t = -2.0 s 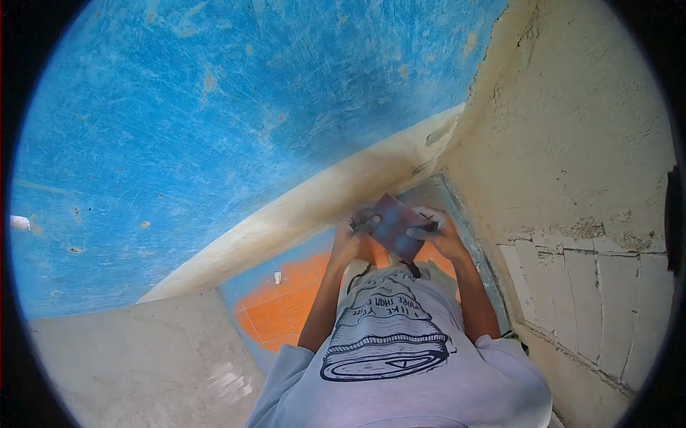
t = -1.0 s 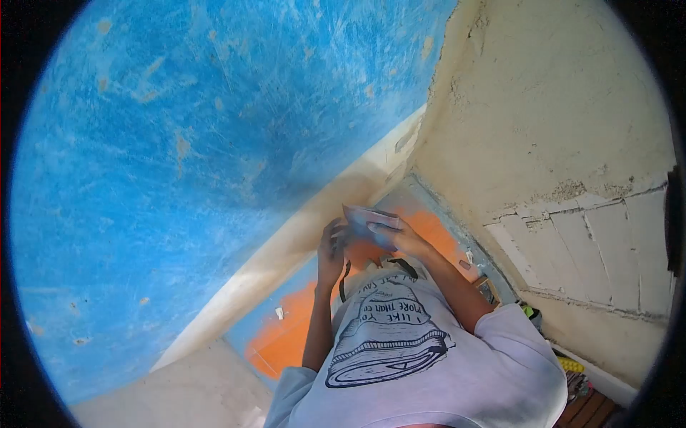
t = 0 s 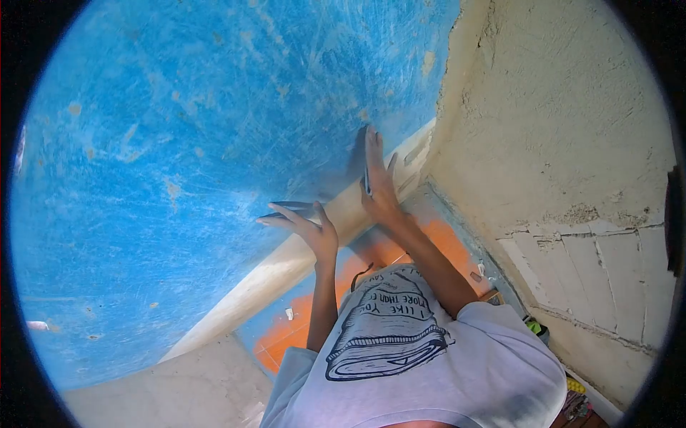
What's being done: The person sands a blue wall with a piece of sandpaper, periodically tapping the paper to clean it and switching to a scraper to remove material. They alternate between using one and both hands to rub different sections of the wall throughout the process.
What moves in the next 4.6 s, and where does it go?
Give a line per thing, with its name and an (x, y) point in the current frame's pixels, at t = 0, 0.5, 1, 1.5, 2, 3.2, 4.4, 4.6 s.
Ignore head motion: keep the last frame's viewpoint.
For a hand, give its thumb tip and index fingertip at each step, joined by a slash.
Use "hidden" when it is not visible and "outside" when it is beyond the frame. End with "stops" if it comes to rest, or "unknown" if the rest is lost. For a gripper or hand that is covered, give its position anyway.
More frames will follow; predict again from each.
folded sandpaper sheet: (366, 160) (374, 133) (355, 157) (372, 127) (348, 158) (379, 120) (398, 102) (397, 102)
left hand: (316, 202)/(268, 205) (322, 199)/(271, 205) (325, 197)/(273, 205) (326, 199)/(273, 206) (320, 195)/(274, 206) (299, 203)/(252, 215) (310, 203)/(258, 216) (309, 199)/(257, 214)
right hand: (374, 174)/(378, 129) (359, 162)/(365, 116) (351, 171)/(359, 127) (351, 151)/(375, 113) (336, 163)/(357, 128) (358, 128)/(383, 100) (371, 111)/(399, 92) unknown

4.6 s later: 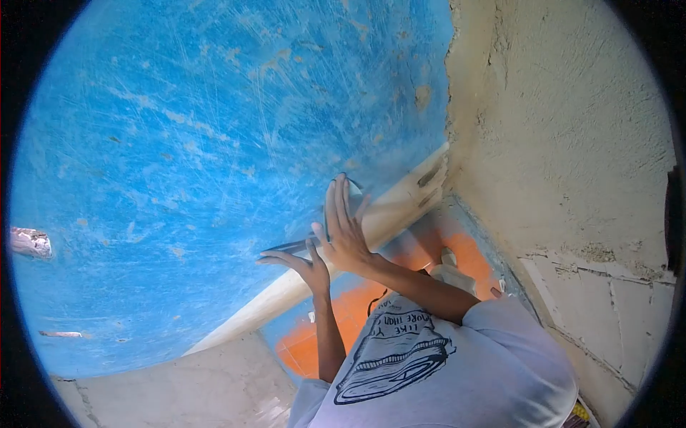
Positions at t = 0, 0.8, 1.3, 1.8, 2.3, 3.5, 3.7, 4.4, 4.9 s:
folded sandpaper sheet: (387, 148) (383, 149) (356, 187) (344, 198) (380, 174) (357, 179) (374, 172) (353, 186) (341, 199)
left hand: (308, 238)/(261, 251) (308, 244)/(262, 253) (315, 250)/(269, 251) (303, 258)/(263, 262) (296, 261)/(255, 261) (312, 256)/(271, 256) (313, 255)/(271, 257) (304, 235)/(259, 248) (304, 232)/(262, 247)

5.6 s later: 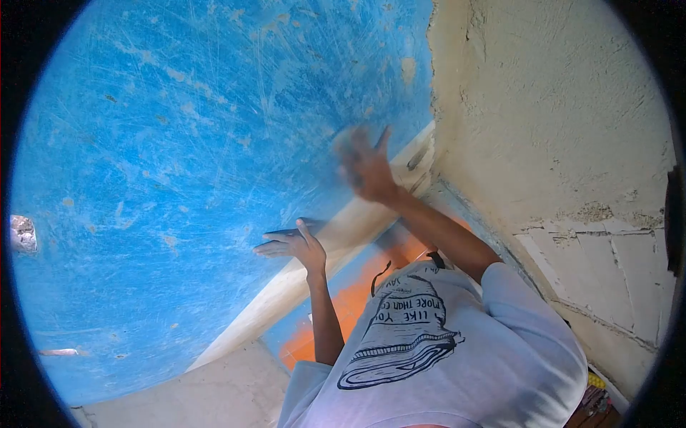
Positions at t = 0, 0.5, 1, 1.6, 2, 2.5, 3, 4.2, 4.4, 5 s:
folded sandpaper sheet: (354, 152) (334, 176) (385, 125) (383, 126) (337, 164) (351, 140) (350, 149) (326, 172) (335, 167) (383, 124)
left hand: (299, 222)/(259, 239) (303, 223)/(262, 237) (303, 224)/(262, 237) (307, 232)/(271, 234) (311, 238)/(277, 235) (293, 251)/(259, 249) (294, 255)/(258, 253) (291, 267)/(256, 263) (294, 263)/(255, 263) (319, 237)/(276, 238)
right hand: (345, 162)/(346, 131) (339, 171)/(337, 143) (350, 150)/(366, 119) (340, 157)/(341, 127) (332, 172)/(328, 140) (334, 160)/(342, 126) (325, 172)/(338, 137) (326, 186)/(318, 156) (330, 186)/(325, 158) (351, 153)/(355, 122)

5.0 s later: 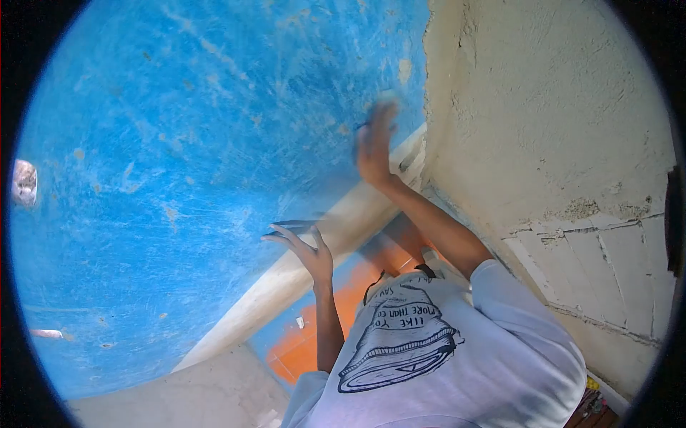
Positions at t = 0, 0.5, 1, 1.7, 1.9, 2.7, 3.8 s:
folded sandpaper sheet: (379, 120) (364, 135) (358, 112) (373, 63) (370, 76) (369, 87) (365, 100)
left hand: (315, 226)/(273, 226) (332, 206)/(289, 209) (330, 189)/(282, 193) (322, 173)/(271, 182) (320, 175)/(269, 184) (291, 149)/(249, 140) (292, 151)/(249, 146)
right hand: (348, 145)/(354, 117) (365, 143)/(359, 114) (376, 134)/(354, 104) (391, 90)/(366, 51) (396, 89)/(366, 54) (400, 88)/(361, 60) (394, 108)/(358, 79)

